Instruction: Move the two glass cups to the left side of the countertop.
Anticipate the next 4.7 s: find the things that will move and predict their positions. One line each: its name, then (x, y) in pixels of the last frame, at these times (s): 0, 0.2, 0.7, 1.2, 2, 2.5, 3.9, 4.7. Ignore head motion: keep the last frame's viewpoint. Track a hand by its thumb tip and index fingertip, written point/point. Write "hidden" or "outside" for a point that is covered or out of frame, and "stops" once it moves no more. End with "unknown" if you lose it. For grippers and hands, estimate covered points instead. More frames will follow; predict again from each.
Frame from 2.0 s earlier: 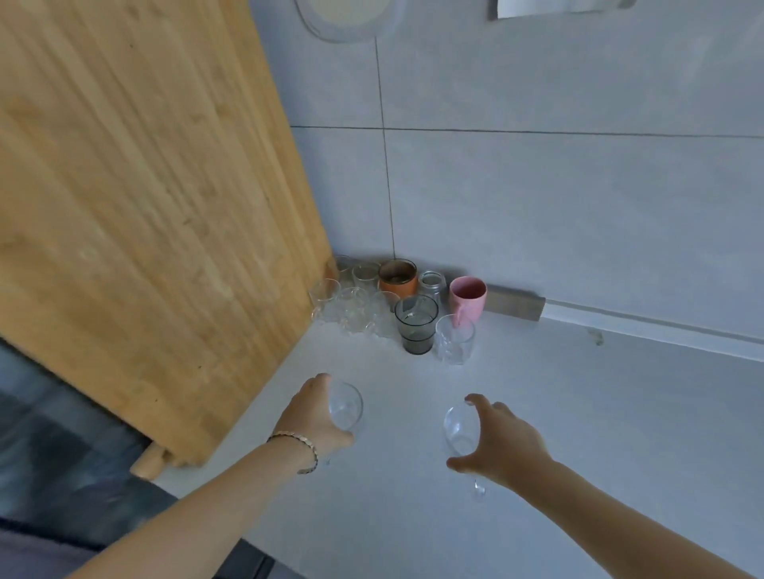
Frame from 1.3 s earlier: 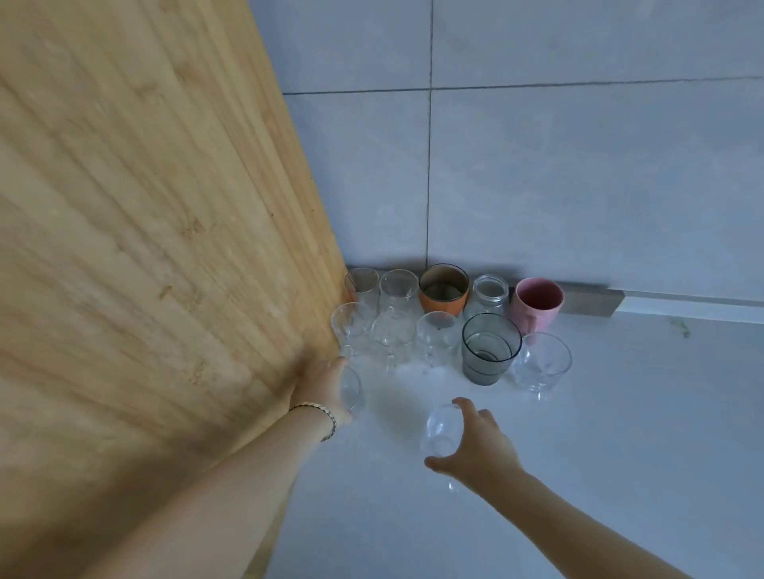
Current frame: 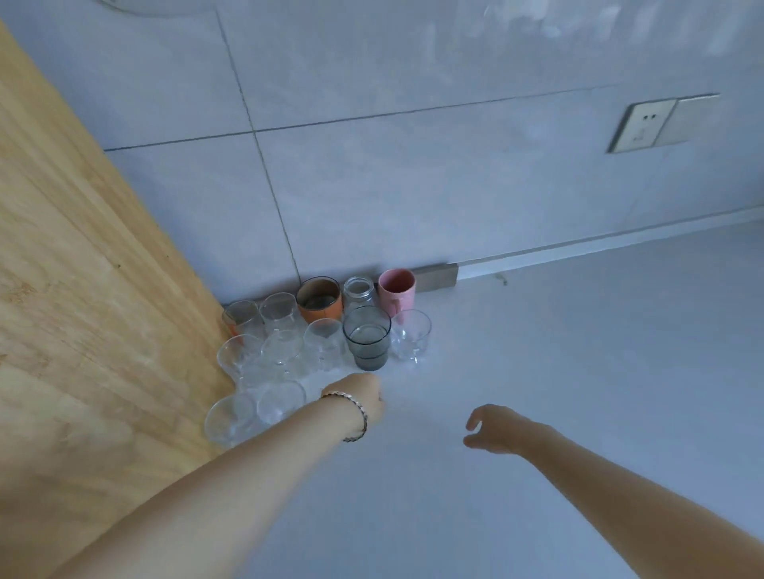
ribbed gray glass tumbler: hidden hidden outside outside outside outside (645, 525) (350, 381)
ribbed gray glass tumbler: hidden hidden hidden hidden hidden outside (732, 468) (438, 400)
left hand: (372, 396)/(374, 404) (520, 415)/(524, 425) outside outside outside outside (688, 546)/(598, 471) (364, 398)/(336, 356)
right hand: (464, 439)/(465, 426) (630, 467)/(622, 449) outside unknown

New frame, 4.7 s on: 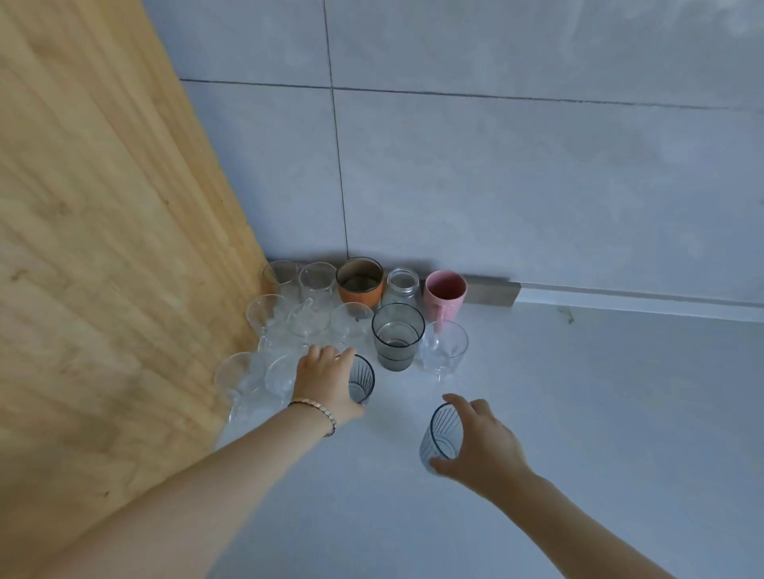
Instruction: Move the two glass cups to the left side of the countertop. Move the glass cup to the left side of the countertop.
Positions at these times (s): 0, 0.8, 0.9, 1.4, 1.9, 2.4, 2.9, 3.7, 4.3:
ribbed gray glass tumbler: (358, 380) (343, 369) stops
ribbed gray glass tumbler: (443, 437) (386, 379) stops
left hand: (368, 402)/(354, 349) (354, 386)/(343, 333) (359, 392)/(344, 335) (670, 521)/(661, 505) unknown
right hand: (426, 455)/(441, 388) (375, 412)/(407, 380) (385, 425)/(410, 390) outside unknown

